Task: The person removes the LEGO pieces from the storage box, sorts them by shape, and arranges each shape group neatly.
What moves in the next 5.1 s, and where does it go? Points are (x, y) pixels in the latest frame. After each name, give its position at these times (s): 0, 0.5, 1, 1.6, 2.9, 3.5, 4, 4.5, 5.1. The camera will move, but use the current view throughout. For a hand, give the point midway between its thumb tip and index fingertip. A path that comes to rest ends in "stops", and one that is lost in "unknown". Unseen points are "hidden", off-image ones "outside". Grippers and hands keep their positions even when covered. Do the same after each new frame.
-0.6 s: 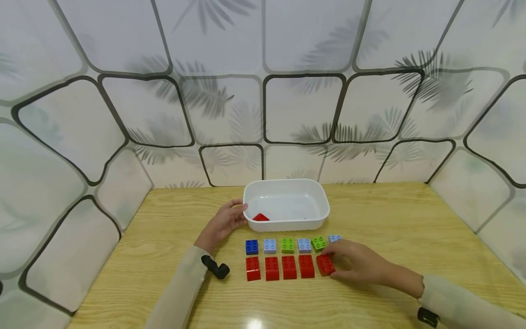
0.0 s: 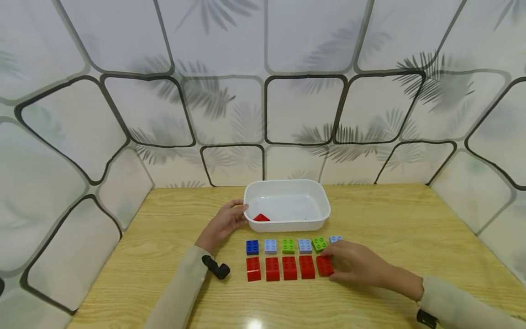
red LEGO brick: (261, 218) (261, 218) (261, 218) (261, 218) (259, 214) (260, 211) (261, 209) (267, 204) (281, 201)
right hand: (324, 265) (323, 266) (319, 261) (291, 212) (259, 214) (259, 211) (261, 210) (266, 206) (280, 202)

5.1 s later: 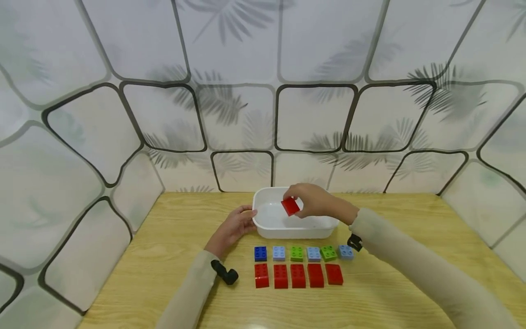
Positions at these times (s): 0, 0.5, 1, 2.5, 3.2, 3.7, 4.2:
red LEGO brick: (290, 207) (312, 216) (326, 228) (352, 265) (352, 272) stops
right hand: (289, 208) (310, 217) (324, 230) (348, 267) (350, 273) stops

